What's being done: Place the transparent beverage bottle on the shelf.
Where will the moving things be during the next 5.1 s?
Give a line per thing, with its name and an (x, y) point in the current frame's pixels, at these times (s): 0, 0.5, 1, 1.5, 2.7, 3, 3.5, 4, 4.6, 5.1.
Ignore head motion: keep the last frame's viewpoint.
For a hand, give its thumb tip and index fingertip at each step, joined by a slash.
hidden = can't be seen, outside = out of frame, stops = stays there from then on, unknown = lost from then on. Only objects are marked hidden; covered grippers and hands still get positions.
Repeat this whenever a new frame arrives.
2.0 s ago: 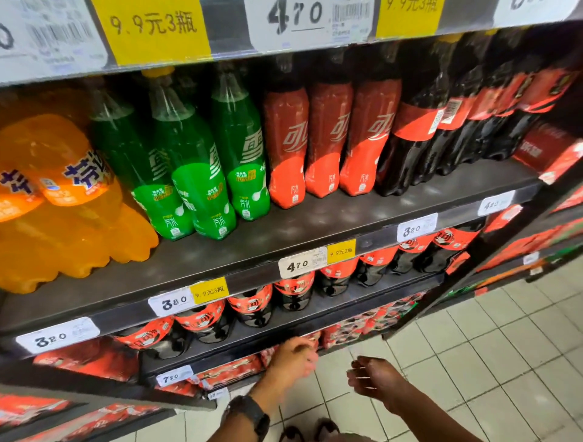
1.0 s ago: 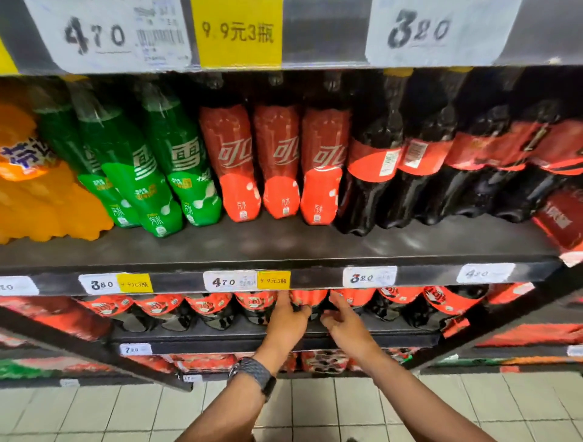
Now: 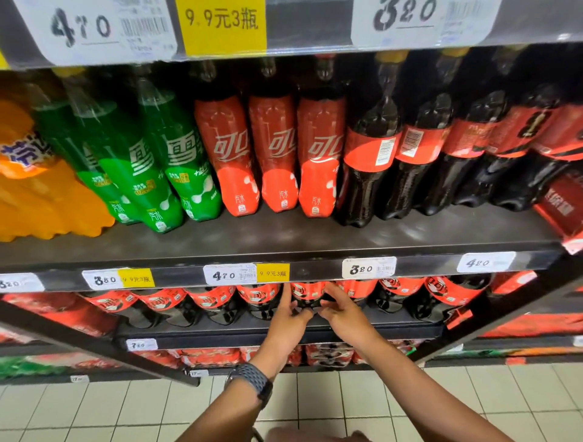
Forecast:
left hand: (311, 311)/(292, 276) (311, 308)/(305, 275) (312, 318)/(293, 284) (363, 316)/(342, 280) (371, 313)/(346, 275) (370, 322)/(359, 295) (373, 319)/(353, 282) (421, 306)/(392, 274) (412, 300)/(412, 279) (412, 309)/(389, 277)
right hand: (320, 310)/(318, 282) (321, 308)/(314, 283) (317, 312)/(322, 279) (376, 315)/(380, 289) (376, 312)/(373, 282) (382, 310)/(383, 288) (378, 310)/(378, 275) (425, 318)/(423, 286) (436, 324)/(427, 290) (435, 314)/(427, 283)

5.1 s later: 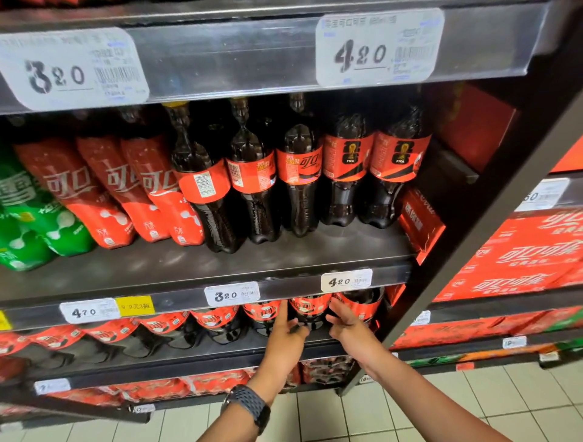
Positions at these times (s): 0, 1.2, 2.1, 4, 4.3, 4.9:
large cola bottle with red label: (357, 307) (355, 309) (356, 308) (369, 309) stops
small cola bottle with FIFA label: (346, 164) (346, 164) (346, 164) hidden (361, 156) (349, 159)
left hand: (307, 328)/(290, 297) (344, 338)/(350, 309) (351, 331)/(342, 296) unknown
right hand: (333, 332)/(330, 301) (364, 334)/(370, 300) (357, 342)/(368, 304) (378, 213)/(410, 183) (381, 221)/(407, 190) (365, 206)/(344, 195)

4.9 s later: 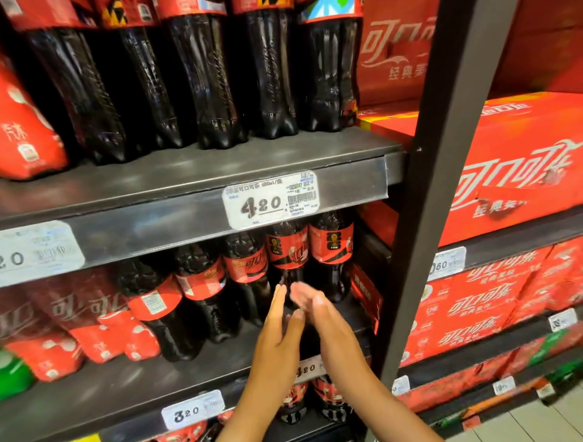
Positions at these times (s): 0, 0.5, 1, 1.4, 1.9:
left hand: (299, 309)/(285, 279) (295, 290)/(276, 269) (293, 308)/(277, 280) (337, 299)/(326, 276) (337, 294)/(329, 273)
right hand: (306, 299)/(291, 286) (312, 284)/(309, 266) (316, 307)/(313, 281) (357, 280)/(350, 266) (357, 282)/(355, 260)

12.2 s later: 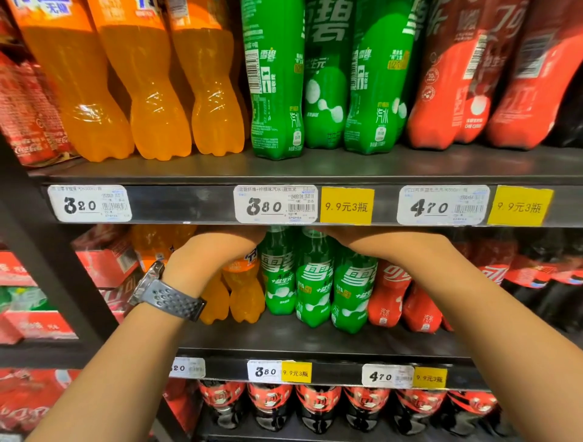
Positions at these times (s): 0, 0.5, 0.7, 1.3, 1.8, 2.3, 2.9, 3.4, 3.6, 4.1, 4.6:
orange Fanta bottle: (210, 296) (210, 296) (210, 296) (210, 296) (210, 296) (223, 267) (215, 270) (206, 269) stops
orange Fanta bottle: (153, 251) (153, 251) (153, 251) (153, 251) (153, 251) (153, 251) (153, 251) (157, 267) (164, 267) stops

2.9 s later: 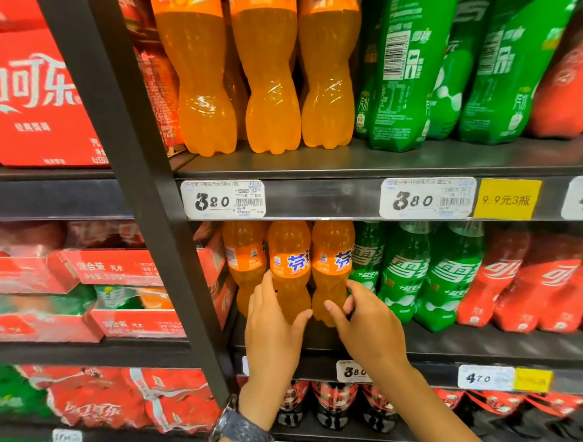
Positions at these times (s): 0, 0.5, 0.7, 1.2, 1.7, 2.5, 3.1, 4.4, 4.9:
left hand: (310, 309)/(273, 268) (269, 303)/(247, 284) (270, 294)/(229, 273) (271, 295)/(227, 271) (263, 295)/(234, 268) (317, 313)/(275, 280) (309, 305)/(284, 269) outside outside
right hand: (326, 302)/(343, 281) (322, 299)/(342, 285) (321, 302)/(344, 287) (315, 313)/(321, 298) (283, 321)/(309, 272) (328, 310)/(342, 278) (324, 306)/(341, 296) outside outside

